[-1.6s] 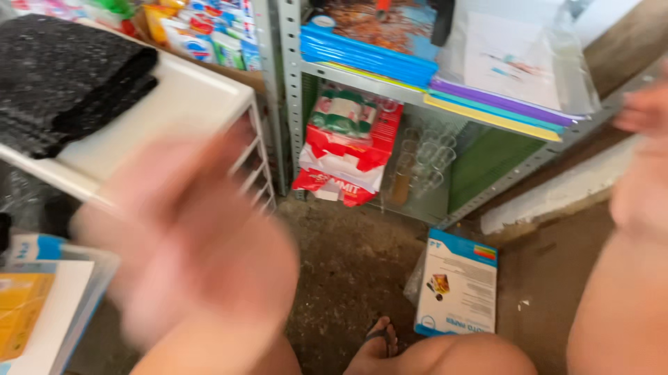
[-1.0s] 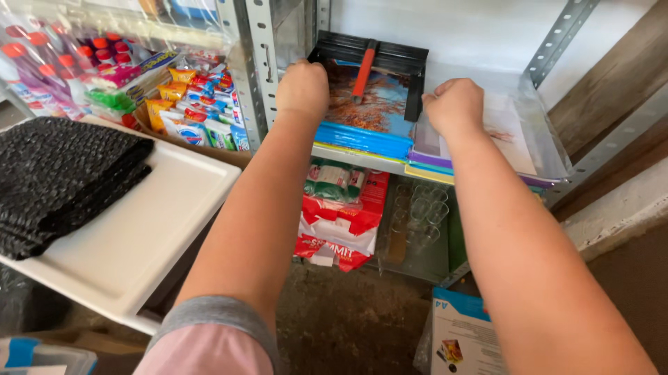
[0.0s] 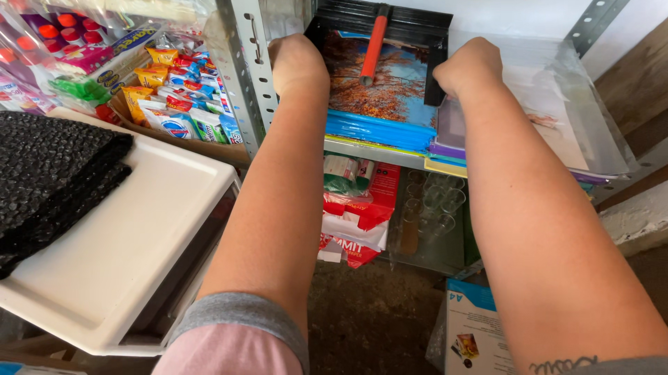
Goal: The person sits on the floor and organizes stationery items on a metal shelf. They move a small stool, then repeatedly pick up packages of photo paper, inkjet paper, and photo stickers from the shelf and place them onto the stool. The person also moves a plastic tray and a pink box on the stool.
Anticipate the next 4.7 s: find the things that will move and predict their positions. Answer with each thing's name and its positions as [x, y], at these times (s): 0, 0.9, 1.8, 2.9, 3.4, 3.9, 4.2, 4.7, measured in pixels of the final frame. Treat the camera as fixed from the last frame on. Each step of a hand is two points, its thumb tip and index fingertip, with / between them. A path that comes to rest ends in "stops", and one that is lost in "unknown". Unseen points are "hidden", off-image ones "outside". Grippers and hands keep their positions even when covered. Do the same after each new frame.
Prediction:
black metal frame tool with orange handle: [375, 50] [391, 44] [407, 365] [356, 315] [359, 309] stops
left hand: [297, 70]/[299, 77] [304, 52]/[308, 52] outside [306, 321]/[307, 328] [311, 312]/[313, 318] [313, 312]/[314, 317] [313, 311]/[315, 316] [316, 324]/[316, 330]
right hand: [451, 80]/[455, 80] [461, 75]/[472, 80] [504, 353]/[504, 349] [395, 334]/[399, 347] [397, 323]/[402, 333] [393, 320]/[399, 331] [394, 322]/[399, 331] [394, 339]/[397, 346]

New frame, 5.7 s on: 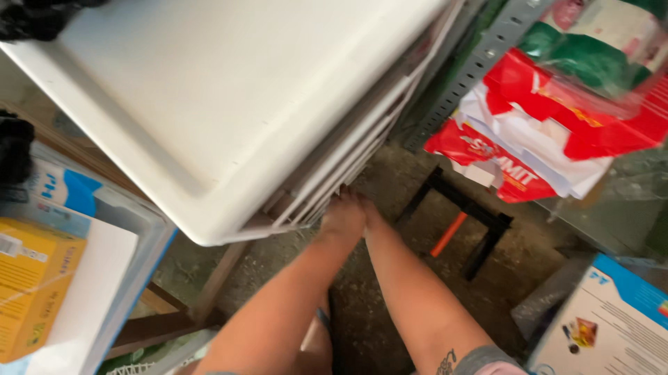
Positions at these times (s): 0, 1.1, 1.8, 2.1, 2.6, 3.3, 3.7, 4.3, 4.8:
smoky transparent plastic drawer: [336, 196] [374, 214] [384, 234] stops
left hand: [358, 208]/[353, 191] [388, 280]/[387, 279] [462, 206]/[452, 199] outside outside outside outside outside outside
right hand: [348, 202]/[350, 201] [397, 254]/[390, 257] [439, 227]/[441, 221] outside outside outside unknown

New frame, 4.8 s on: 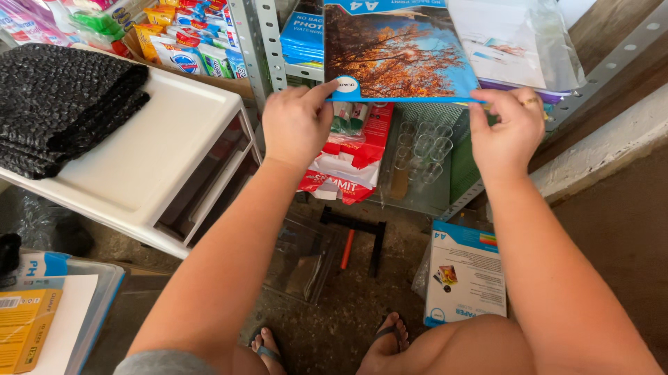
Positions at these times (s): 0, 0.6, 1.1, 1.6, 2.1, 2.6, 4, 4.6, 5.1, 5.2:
blue A4 photo paper pack with autumn trees: [397, 44] [395, 46] [394, 54] [384, 94] outside [91, 115] [103, 128] stops
blue A4 photo paper pack with autumn trees: [305, 23] [305, 23] [305, 23] [305, 23] [305, 23] [305, 23] [305, 23] [357, 2] [349, 17] [348, 21]
left hand: [324, 102]/[335, 88] [328, 90]/[329, 82] [331, 80]/[326, 78] [317, 126]/[299, 111] outside [104, 187]/[83, 182] [288, 73]/[287, 72] [336, 71]/[344, 50] [316, 72]/[325, 60] [285, 58]/[280, 42]
right hand: [474, 103]/[475, 93] [437, 84]/[437, 95] [444, 93]/[448, 93] [503, 126]/[506, 99] [250, 59]/[243, 9] [207, 110]/[218, 91] [393, 48]/[400, 38] [400, 72]/[397, 58] [399, 90]/[394, 80] [397, 95]/[395, 84]

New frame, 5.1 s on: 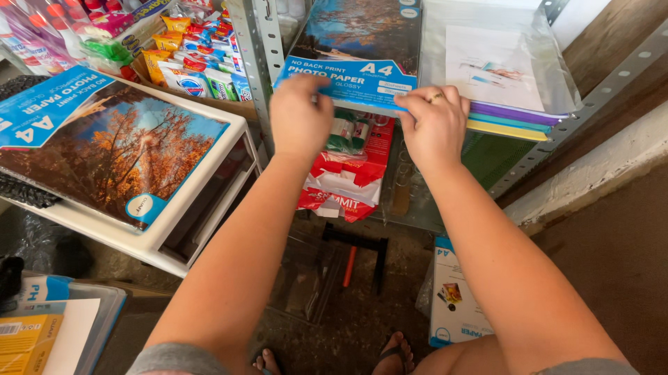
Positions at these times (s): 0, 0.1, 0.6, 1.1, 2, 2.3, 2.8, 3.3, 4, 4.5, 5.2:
smoky transparent plastic drawer: [307, 277] [307, 277] [307, 277] [307, 277] [307, 277] [307, 277] [307, 277] [307, 277] [302, 261] [282, 252] [286, 264]
blue A4 photo paper pack with autumn trees: [357, 52] [356, 57] [350, 66] [355, 127] [349, 280] [321, 276] [309, 277] [301, 269] [299, 272] [289, 274] [289, 274]
left hand: [320, 95]/[328, 84] [290, 82]/[285, 67] [280, 89]/[277, 89] [279, 116]/[285, 120] [320, 328]/[314, 314] [291, 307]/[290, 310] [293, 322]/[290, 308] [290, 272]/[289, 285] [287, 313]/[289, 295] [282, 279]/[274, 276] [302, 307]/[294, 299]
right hand: [402, 112]/[397, 102] [400, 117]/[398, 107] [414, 106]/[416, 111] [453, 174]/[457, 166] [413, 253]/[408, 241] [369, 249]/[364, 240] [359, 258]/[356, 252] [334, 263]/[344, 253] [328, 295]/[341, 294] [291, 280]/[292, 279] [352, 159]/[347, 157]

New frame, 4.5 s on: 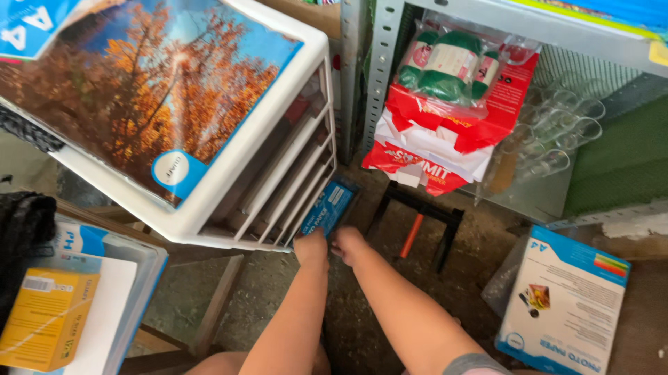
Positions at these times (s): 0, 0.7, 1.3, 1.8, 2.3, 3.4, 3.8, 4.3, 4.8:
smoky transparent plastic drawer: [327, 214] [330, 225] [345, 237] [326, 240] stops
blue A4 photo paper pack with autumn trees: outside outside outside outside outside hidden outside [482, 295] [401, 276]
left hand: [323, 231]/[314, 226] [340, 264]/[332, 253] [364, 280]/[366, 280] [385, 242]/[375, 234] outside [371, 58]/[367, 45] [375, 99]/[373, 91] [369, 268]/[355, 242] [367, 293]/[361, 296]
right hand: [332, 232]/[332, 229] [458, 115]/[451, 109] outside outside [582, 7]/outside [612, 194]/[612, 158] [603, 287]/[599, 247] [623, 332]/[606, 285] [484, 264]/[479, 243]

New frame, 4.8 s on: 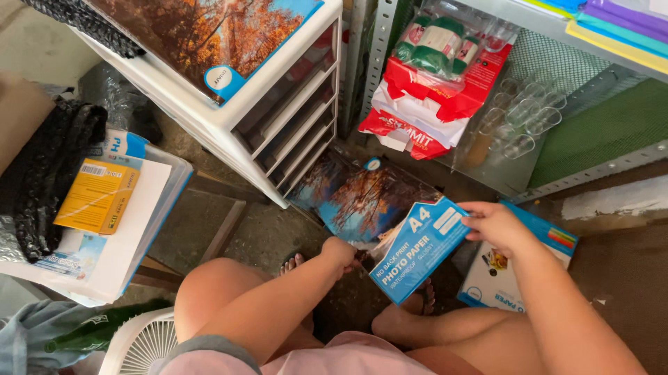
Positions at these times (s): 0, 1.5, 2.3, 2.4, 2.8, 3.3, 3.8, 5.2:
blue A4 photo paper pack with autumn trees: [391, 224] [361, 211] [343, 201] [343, 202] [344, 203] [348, 195] [379, 200] [379, 200]
left hand: [359, 251]/[353, 254] [343, 245]/[338, 252] [323, 213]/[322, 221] [326, 213]/[326, 219] [342, 209]/[332, 219] [349, 214]/[348, 216] [445, 58]/[440, 33] outside
right hand: [460, 220]/[458, 205] [422, 207]/[423, 199] [393, 194]/[395, 187] [390, 198]/[395, 190] [380, 203]/[386, 197] [383, 199]/[388, 193] [503, 43]/[501, 31] outside

